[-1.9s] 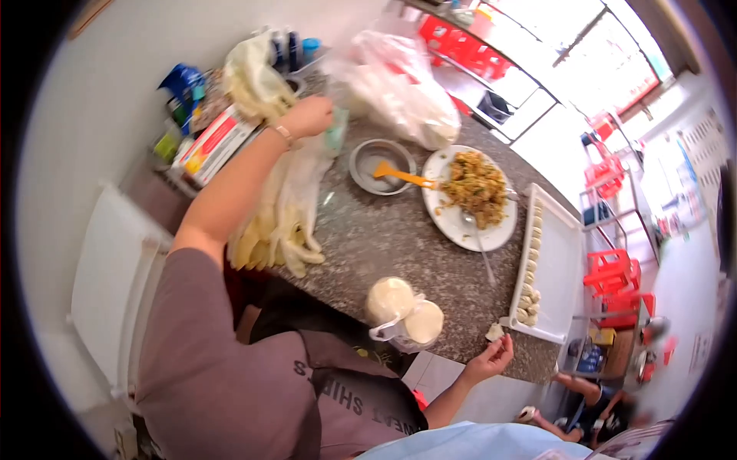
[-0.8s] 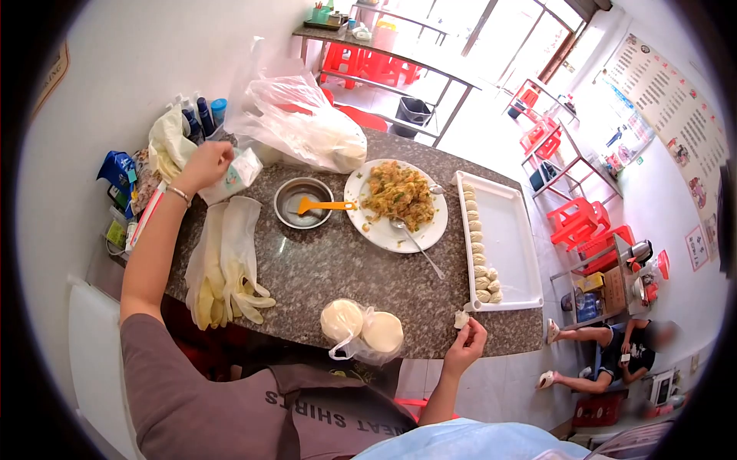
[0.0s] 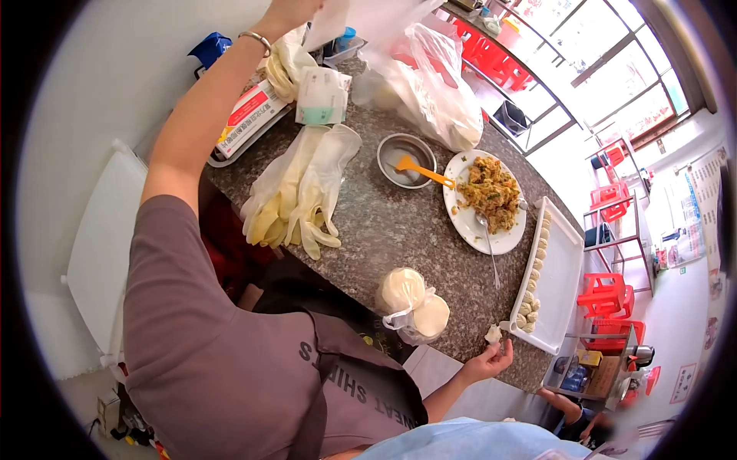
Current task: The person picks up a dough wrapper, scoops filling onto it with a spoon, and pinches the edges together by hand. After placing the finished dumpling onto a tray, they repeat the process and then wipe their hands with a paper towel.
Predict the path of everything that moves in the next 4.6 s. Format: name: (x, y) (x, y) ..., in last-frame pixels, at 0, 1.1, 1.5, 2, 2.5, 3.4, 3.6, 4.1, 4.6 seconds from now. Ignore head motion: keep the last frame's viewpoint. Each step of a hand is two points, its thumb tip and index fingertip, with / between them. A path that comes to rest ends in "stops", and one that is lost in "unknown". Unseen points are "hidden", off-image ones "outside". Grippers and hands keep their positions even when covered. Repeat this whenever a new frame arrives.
white paper tissue: (334, 18) (477, 235) (473, 231) (444, 231) (370, 226) (349, 219) (349, 212) (359, 217) (365, 216)
left hand: (323, 2)/(320, 2) (477, 254)/(482, 252) (465, 239)/(475, 226) (441, 237)/(441, 229) (364, 218)/(361, 212) (269, 181)/(255, 151) (287, 153)/(268, 123) (330, 135)/(308, 118) (313, 131)/(319, 126)
right hand: (499, 347)/(507, 342) (477, 249)/(471, 236) (484, 248)/(484, 240) (455, 240)/(456, 233) (380, 222)/(381, 218) (359, 198)/(351, 202) (355, 193)/(346, 197) (366, 201)/(358, 202) (373, 200)/(365, 199)

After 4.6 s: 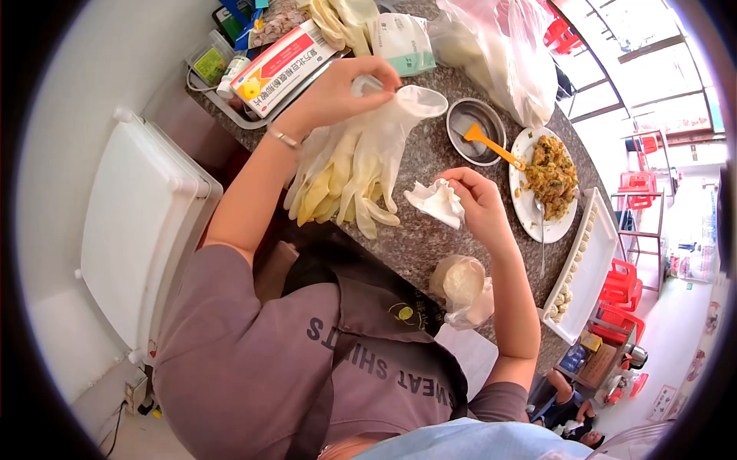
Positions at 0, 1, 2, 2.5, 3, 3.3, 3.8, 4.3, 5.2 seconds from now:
white paper tissue: (436, 201) (405, 154) (477, 213) (511, 254) (523, 265) (520, 264) (550, 339) stops
translucent latex glove: (385, 152) (365, 172) (385, 154) stops
left hand: (382, 93)/(390, 86) (343, 133)/(352, 128) (394, 86)/(401, 64) (428, 132)/(432, 101) (418, 108)/(411, 76) (514, 270)/(528, 244) (503, 303)/(515, 292) (494, 303)/(502, 295) (478, 318)/(500, 296)
right hand: (448, 184)/(438, 181) (414, 130)/(401, 108) (497, 180)/(490, 151) (536, 236)/(540, 212) (546, 259)/(551, 239) (529, 282)/(535, 277) (544, 342)/(550, 339) (546, 337)/(549, 334) (500, 307)/(506, 304)

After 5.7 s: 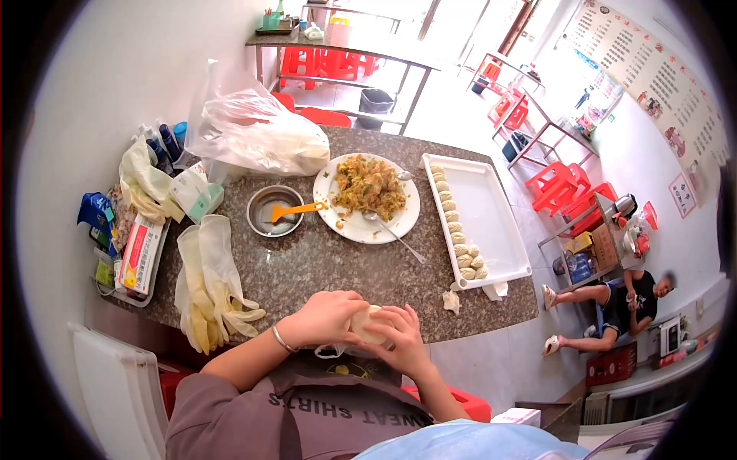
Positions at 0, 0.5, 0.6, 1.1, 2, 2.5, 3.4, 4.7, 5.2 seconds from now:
round dough wrapper: (367, 323) (366, 323) (368, 323) (371, 322) (362, 293) (322, 249) (345, 246) (325, 233) (336, 243)
metal spoon: (395, 235) (395, 235) (395, 235) (395, 235) (395, 235) (406, 216) (377, 238) (350, 230) (374, 237)
left hand: (360, 343)/(364, 309) (360, 345)/(366, 310) (361, 345)/(367, 310) (362, 342)/(369, 308) (367, 290)/(366, 282) (315, 245)/(322, 239) (331, 235)/(346, 232) (306, 223)/(323, 220) (319, 231)/(337, 231)
right hand: (368, 345)/(372, 329) (371, 343)/(376, 334) (373, 342)/(377, 336) (376, 341)/(381, 337) (393, 275)/(393, 258) (414, 240)/(410, 229) (394, 261)/(388, 251) (369, 248)/(362, 239) (387, 265)/(380, 256)

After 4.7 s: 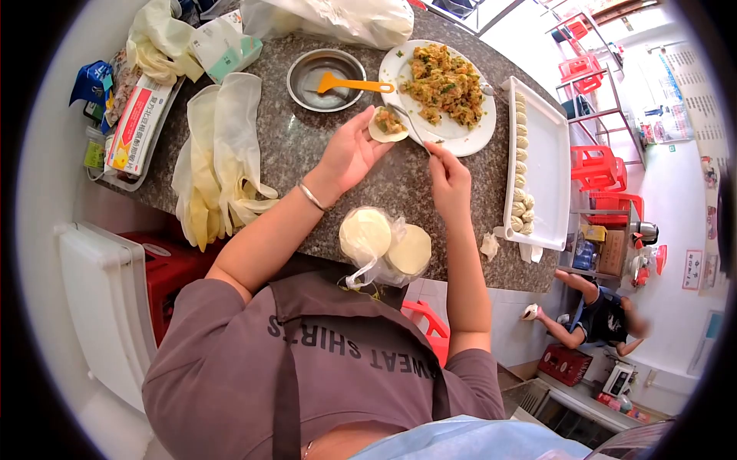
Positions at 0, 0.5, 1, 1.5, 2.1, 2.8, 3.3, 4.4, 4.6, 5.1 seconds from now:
round dough wrapper: (388, 125) (398, 142) (405, 145) (403, 145) (393, 132) (401, 132) (409, 129) (419, 143) stops
metal spoon: (412, 128) (439, 146) (429, 156) (430, 155) (430, 162) (454, 136) (460, 143) stops
left hand: (367, 106)/(388, 108) (382, 120)/(402, 126) (383, 121)/(406, 128) (386, 122)/(408, 128) (368, 109)/(396, 120) (408, 145)/(408, 115) (403, 142)/(404, 118) (411, 149)/(413, 139) (407, 146)/(406, 134) (406, 148)/(405, 140)
right hand: (434, 159)/(428, 145) (448, 187)/(443, 172) (443, 190)/(440, 174) (441, 191)/(439, 174) (450, 199)/(448, 181) (469, 155)/(475, 146) (421, 135)/(418, 127) (426, 147)/(427, 143) stops

